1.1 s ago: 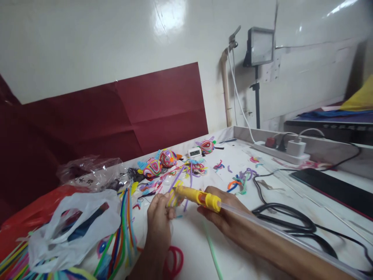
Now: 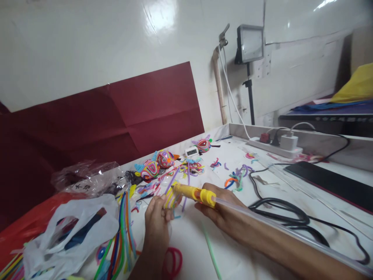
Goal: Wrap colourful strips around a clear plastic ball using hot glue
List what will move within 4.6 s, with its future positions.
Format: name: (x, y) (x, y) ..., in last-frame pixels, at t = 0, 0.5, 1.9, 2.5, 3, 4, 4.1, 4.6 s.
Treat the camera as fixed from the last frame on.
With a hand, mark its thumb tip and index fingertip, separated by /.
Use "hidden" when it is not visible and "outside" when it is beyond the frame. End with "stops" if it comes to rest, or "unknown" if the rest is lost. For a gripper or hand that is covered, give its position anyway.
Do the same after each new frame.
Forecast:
yellow hot glue gun: (195, 194) (194, 199) (201, 187) (210, 191) (204, 210) (209, 225) stops
clear plastic ball with colourful strips: (172, 200) (172, 200) (174, 196) (163, 193) (163, 194) (172, 196) (173, 196) (177, 197)
purple pipe cleaner: (172, 181) (173, 181) (172, 180) (159, 178) (159, 180) (178, 186) (178, 187) (178, 194)
left hand: (167, 195)/(161, 205) (167, 195)/(162, 206) (166, 195)/(160, 204) (155, 193)/(151, 202) (155, 194)/(151, 205) (168, 196)/(163, 207) (169, 197)/(163, 207) (173, 200)/(166, 209)
right hand: (199, 202)/(203, 204) (197, 205)/(202, 208) (201, 195)/(205, 198) (210, 202)/(213, 202) (212, 220)/(220, 222) (180, 184)/(183, 174) (180, 184)/(185, 180) (183, 184)/(191, 185)

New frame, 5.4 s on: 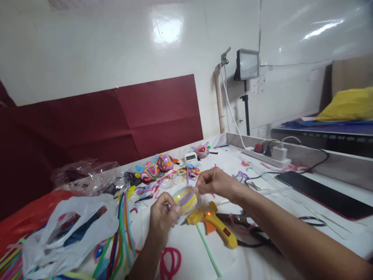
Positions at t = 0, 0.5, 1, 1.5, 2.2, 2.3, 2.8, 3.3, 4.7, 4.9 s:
yellow hot glue gun: (210, 217) (210, 217) (210, 217) (210, 217) (210, 217) (210, 217) (210, 217) (210, 217) (205, 193) (207, 186)
clear plastic ball with colourful strips: (186, 201) (188, 207) (189, 215) (191, 218) (188, 206) (188, 206) (191, 210) (190, 209) (164, 190) (164, 191)
purple pipe cleaner: (185, 200) (188, 204) (188, 211) (190, 211) (183, 207) (183, 208) (180, 209) (185, 206) (160, 189) (161, 189)
left hand: (179, 203)/(172, 209) (179, 209)/(173, 212) (174, 216)/(172, 217) (175, 211)/(179, 209) (190, 210)/(190, 209) (191, 209)/(189, 209) (192, 209)/(186, 211) (187, 205)/(180, 210) (157, 191)/(150, 206) (157, 192)/(151, 204)
right hand: (191, 194)/(198, 191) (197, 201)/(204, 198) (198, 210)/(195, 202) (202, 213)/(205, 210) (188, 207)/(195, 208) (189, 208)/(195, 209) (193, 207)/(191, 210) (193, 199)/(189, 197) (215, 208)/(221, 213) (214, 204)/(219, 202)

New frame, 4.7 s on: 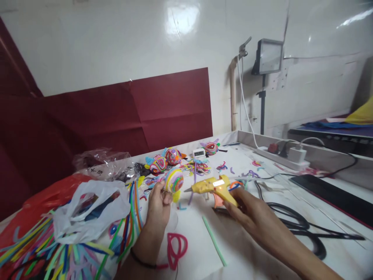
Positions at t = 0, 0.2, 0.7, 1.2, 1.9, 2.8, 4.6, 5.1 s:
yellow hot glue gun: (214, 187) (217, 179) (219, 186) (221, 189) (220, 191) (220, 195) hidden (217, 196)
clear plastic ball with colourful strips: (174, 180) (174, 181) (175, 183) (182, 183) stops
left hand: (167, 180)/(160, 193) (167, 181)/(161, 192) (174, 182)/(169, 190) (181, 185)/(175, 190) (185, 186)/(179, 191) stops
right hand: (224, 201)/(230, 206) (224, 196)/(228, 195) (215, 198)/(213, 193) (219, 201)/(218, 205) (220, 205)/(216, 205) (224, 206)/(216, 196) unknown

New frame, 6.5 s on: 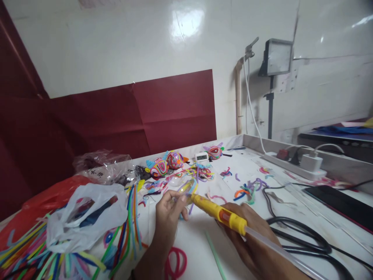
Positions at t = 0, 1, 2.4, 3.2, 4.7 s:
yellow hot glue gun: (218, 212) (218, 214) (219, 214) (218, 216) (237, 201)
right hand: (226, 223)/(221, 217) (226, 225)/(221, 216) (229, 224)/(223, 216) (228, 225)/(221, 218) (233, 214)/(231, 215)

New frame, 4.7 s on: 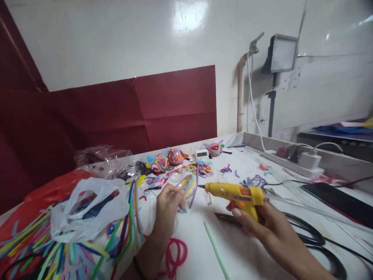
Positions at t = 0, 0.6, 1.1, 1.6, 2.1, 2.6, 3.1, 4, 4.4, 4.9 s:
yellow hot glue gun: (238, 195) (234, 224) (219, 221) (230, 228) stops
clear plastic ball with colourful strips: (185, 187) (178, 188) (179, 187) (182, 188) (185, 191) (188, 193) stops
light green pipe cleaner: (216, 250) (216, 250) (216, 250) (208, 231) (205, 234) (215, 163) (202, 179) (198, 189) (197, 192) (203, 187)
purple pipe cleaner: hidden hidden hidden hidden hidden (188, 190) (190, 193) hidden hidden (183, 201)
left hand: (183, 189)/(178, 196) (178, 188)/(173, 195) (178, 188)/(174, 195) (182, 190)/(176, 197) (183, 192)/(178, 198) (180, 191)/(173, 198) (184, 193)/(176, 200) (192, 194)/(182, 201) (190, 196)/(182, 200) (192, 201)/(185, 204)
right hand: (234, 208)/(232, 209) (238, 220)/(251, 229) (233, 218)/(245, 225) (221, 250)/(222, 252) (220, 244)/(220, 253) (217, 170)/(213, 169) (210, 179)/(205, 181) (207, 185)/(205, 189) (206, 188)/(205, 192) (201, 191)/(197, 192)

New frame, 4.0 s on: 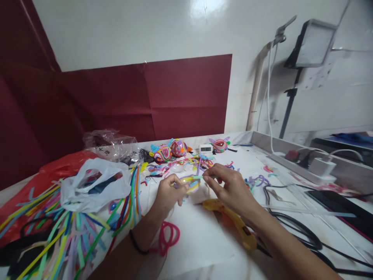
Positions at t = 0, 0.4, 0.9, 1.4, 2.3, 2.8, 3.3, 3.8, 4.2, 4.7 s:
clear plastic ball with colourful strips: (189, 184) (188, 184) (187, 184) (188, 184) (194, 183) (192, 182) (195, 179) (195, 176) (193, 177) (195, 174)
light green pipe cleaner: (198, 178) (197, 181) (202, 177) (199, 188) (202, 189) (216, 174) (215, 166) (211, 166) (205, 168) (207, 168)
purple pipe cleaner: hidden hidden (181, 188) (183, 190) (189, 186) (194, 176) hidden hidden hidden hidden
left hand: (191, 183)/(180, 189) (188, 185)/(180, 188) (190, 190)/(183, 191) (191, 192)/(185, 193) (194, 191)/(192, 180) (178, 171)/(187, 168) (179, 172)/(190, 175) (183, 178)/(187, 176) (180, 177)/(183, 175) (180, 179)/(186, 179)
right hand: (206, 176)/(204, 180) (205, 178)/(204, 183) (200, 181)/(196, 182) (199, 191)/(195, 191) (208, 191)/(200, 192) (204, 183)/(205, 185) (207, 176)/(211, 179) (207, 174)/(210, 177) (205, 176)/(208, 179) (207, 174)/(210, 177)

